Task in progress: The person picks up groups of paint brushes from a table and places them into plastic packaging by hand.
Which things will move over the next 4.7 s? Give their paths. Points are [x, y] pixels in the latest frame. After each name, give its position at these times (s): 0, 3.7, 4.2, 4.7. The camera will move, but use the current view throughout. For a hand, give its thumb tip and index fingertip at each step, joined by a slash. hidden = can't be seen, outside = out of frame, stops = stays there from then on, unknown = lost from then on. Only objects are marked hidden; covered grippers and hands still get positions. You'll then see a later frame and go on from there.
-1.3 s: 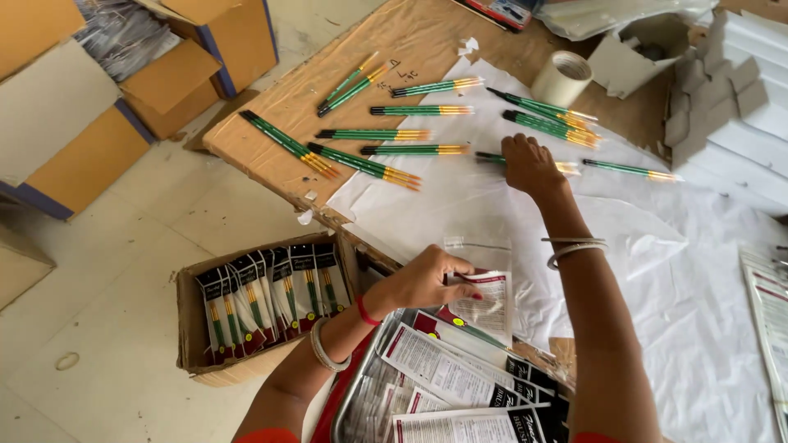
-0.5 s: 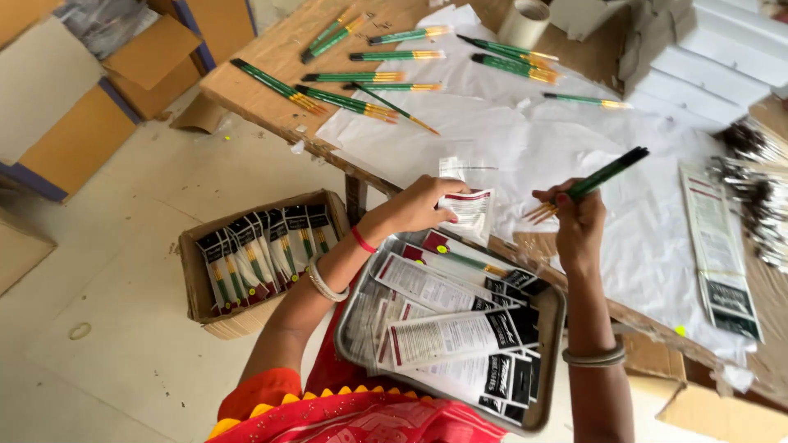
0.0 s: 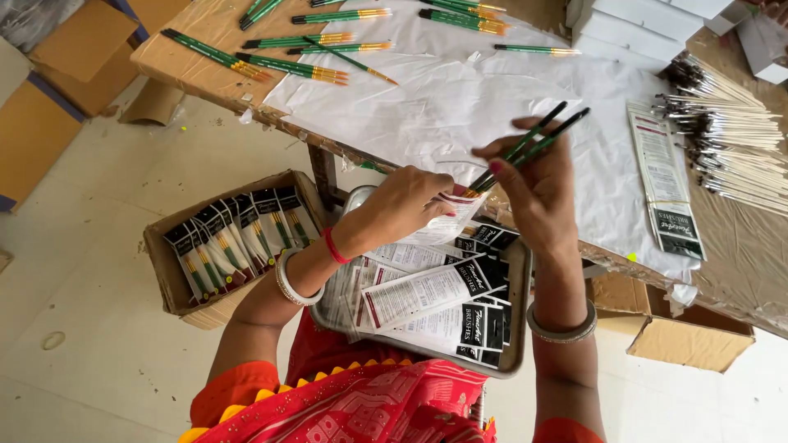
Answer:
printed plastic brush pouch: [449, 215] [429, 264] stops
left hand: [453, 211]/[457, 192] [407, 285]/[398, 288] [330, 243]/[321, 236] [319, 242]/[308, 226]
right hand: [499, 159]/[516, 127] [578, 306]/[584, 289] unknown

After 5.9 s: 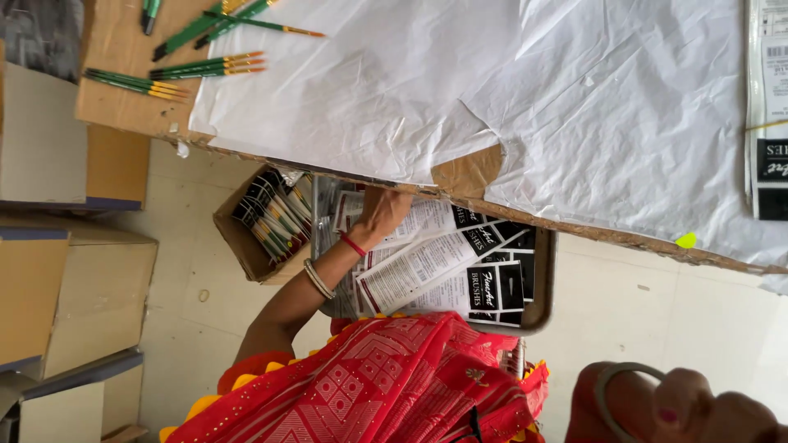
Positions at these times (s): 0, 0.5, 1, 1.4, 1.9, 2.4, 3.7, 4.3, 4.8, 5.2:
rubber-banded stack of pouches: [768, 111] [768, 111] [768, 111] [768, 111] outside outside [781, 170] [674, 210] [660, 186] [640, 216]
left hand: [407, 190]/[413, 188] [428, 238]/[422, 196] [513, 326]/[539, 297] outside [762, 130]/[749, 129] outside [653, 198]/[691, 121] [692, 160]/[741, 47] [667, 132]/[701, 72] outside

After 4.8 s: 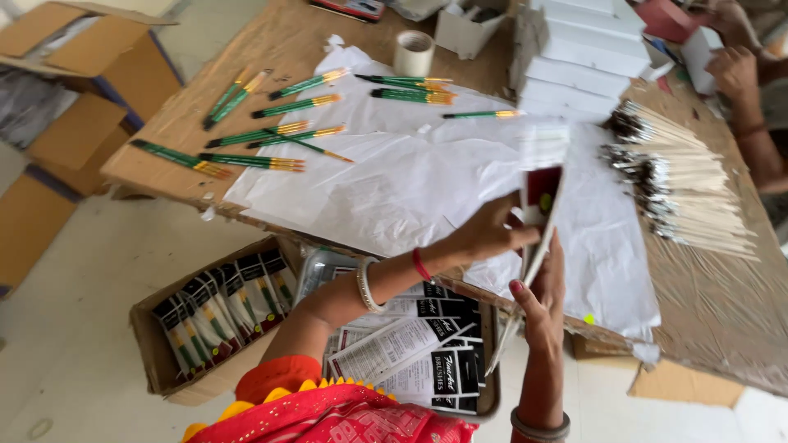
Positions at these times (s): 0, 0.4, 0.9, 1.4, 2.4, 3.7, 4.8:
bunch of green paint brushes: [180, 158] [180, 158] [180, 158] [180, 158] [180, 158] [529, 220] hidden
rubber-banded stack of pouches: [536, 246] [531, 256] [607, 241] [573, 265] stops
printed plastic brush pouch: hidden [528, 164] [412, 156] [481, 235] [333, 309] [384, 262] [407, 278]
left hand: [533, 231]/[542, 209] [528, 154]/[514, 166] [412, 137]/[406, 152] [492, 249]/[487, 220] [342, 327]/[346, 309] [389, 295]/[405, 261] [422, 270]/[414, 258]
right hand: [515, 284]/[551, 226] [499, 293]/[556, 239] [638, 232]/[608, 226] [439, 298]/[491, 218] [323, 244]/[323, 259] [477, 232]/[471, 226] [460, 279]/[471, 250]

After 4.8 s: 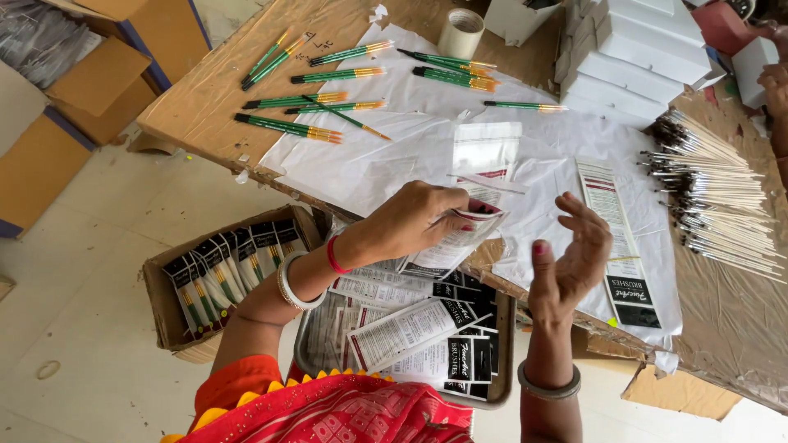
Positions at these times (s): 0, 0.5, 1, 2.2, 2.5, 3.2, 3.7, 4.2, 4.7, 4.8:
bunch of green paint brushes: hidden hidden hidden hidden hidden [574, 205] [522, 200] stops
bunch of green paint brushes: [334, 107] [334, 107] [334, 107] [334, 107] [334, 107] [334, 107] [334, 107] [334, 107] [329, 96] [347, 95]
printed plastic brush pouch: [458, 234] [462, 266] [448, 261] [454, 255] [445, 259] [572, 214] [528, 199] stops
printed plastic brush pouch: [483, 172] [456, 198] [452, 200] [449, 188] [435, 200] [425, 184] [417, 235] [400, 212] [396, 220] [395, 219]
left hand: [471, 228]/[464, 216] [446, 233]/[457, 197] [466, 232]/[476, 220] [463, 213]/[473, 203] [447, 203]/[454, 200] [431, 190]/[435, 147] [419, 257]/[424, 222] [399, 210]/[400, 200] [394, 214]/[397, 201] [394, 214]/[394, 203]
right hand: [513, 238]/[527, 211] [476, 260]/[462, 259] [510, 233]/[515, 221] [509, 226]/[511, 223] [500, 219]/[494, 212] [553, 266]/[548, 249] [438, 214]/[439, 239] [364, 121]/[362, 102] [365, 121]/[358, 108] [375, 121]/[369, 104]

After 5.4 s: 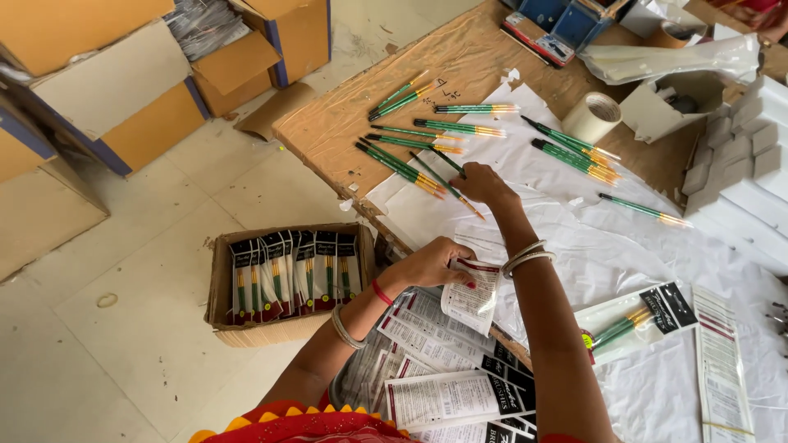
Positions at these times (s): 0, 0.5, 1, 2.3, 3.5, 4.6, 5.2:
bunch of green paint brushes: [458, 169] [450, 155] [644, 281] hidden hidden hidden hidden
single green paint brush: [446, 185] [460, 174] [648, 277] hidden hidden hidden hidden
printed plastic brush pouch: [470, 293] [473, 292] [499, 316] [575, 411] [612, 407] [551, 374] [594, 403]
left hand: [474, 288]/[477, 275] [473, 288]/[477, 276] [484, 309]/[495, 291] [557, 357]/[560, 331] [537, 361]/[554, 355] [529, 295]/[542, 296] [534, 309]/[540, 294]
right hand: [451, 178]/[464, 181] [455, 166]/[463, 165] [596, 279]/[598, 271] [534, 373]/[538, 354] [578, 357]/[582, 345] [586, 317]/[582, 313] [582, 381]/[581, 366]

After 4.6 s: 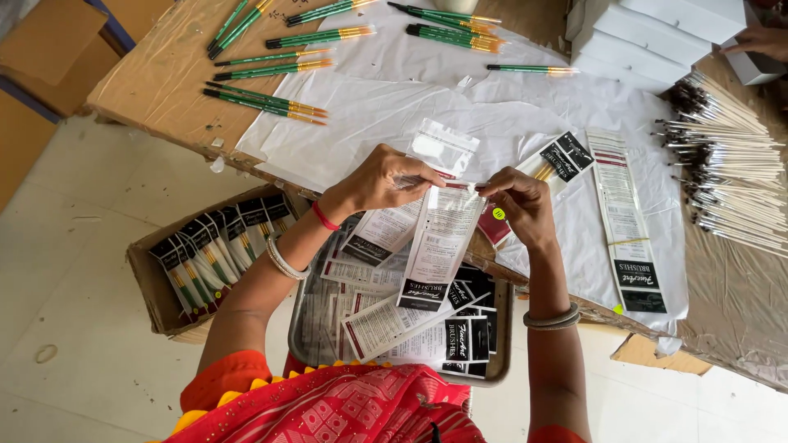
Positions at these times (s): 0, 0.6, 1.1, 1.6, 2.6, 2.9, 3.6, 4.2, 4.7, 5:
bunch of green paint brushes: [265, 102] [265, 102] [265, 102] [281, 93] [592, 161] [463, 169] hidden hidden hidden hidden
printed plastic brush pouch: [440, 246] [459, 251] [476, 225] stops
printed plastic brush pouch: [404, 197] [410, 197] [418, 222] [377, 246] [436, 218] [427, 223] [426, 242] [439, 224] [450, 253] [441, 243]
left hand: [429, 189]/[440, 185] [429, 198]/[430, 182] [415, 229]/[422, 201] [374, 262]/[379, 251] [426, 228]/[429, 206] [431, 220]/[429, 201] [429, 201]/[425, 155] [435, 224]/[449, 203] [444, 234]/[462, 211] [438, 216]/[439, 208]
right hand: [490, 193]/[485, 190] [492, 248]/[489, 236] [452, 207]/[443, 189] [298, 107]/[300, 88] [535, 168]/[533, 165] [491, 132]/[508, 97] [450, 234]/[446, 219] [442, 210]/[446, 192] [534, 227]/[531, 205] [497, 222]/[502, 219]

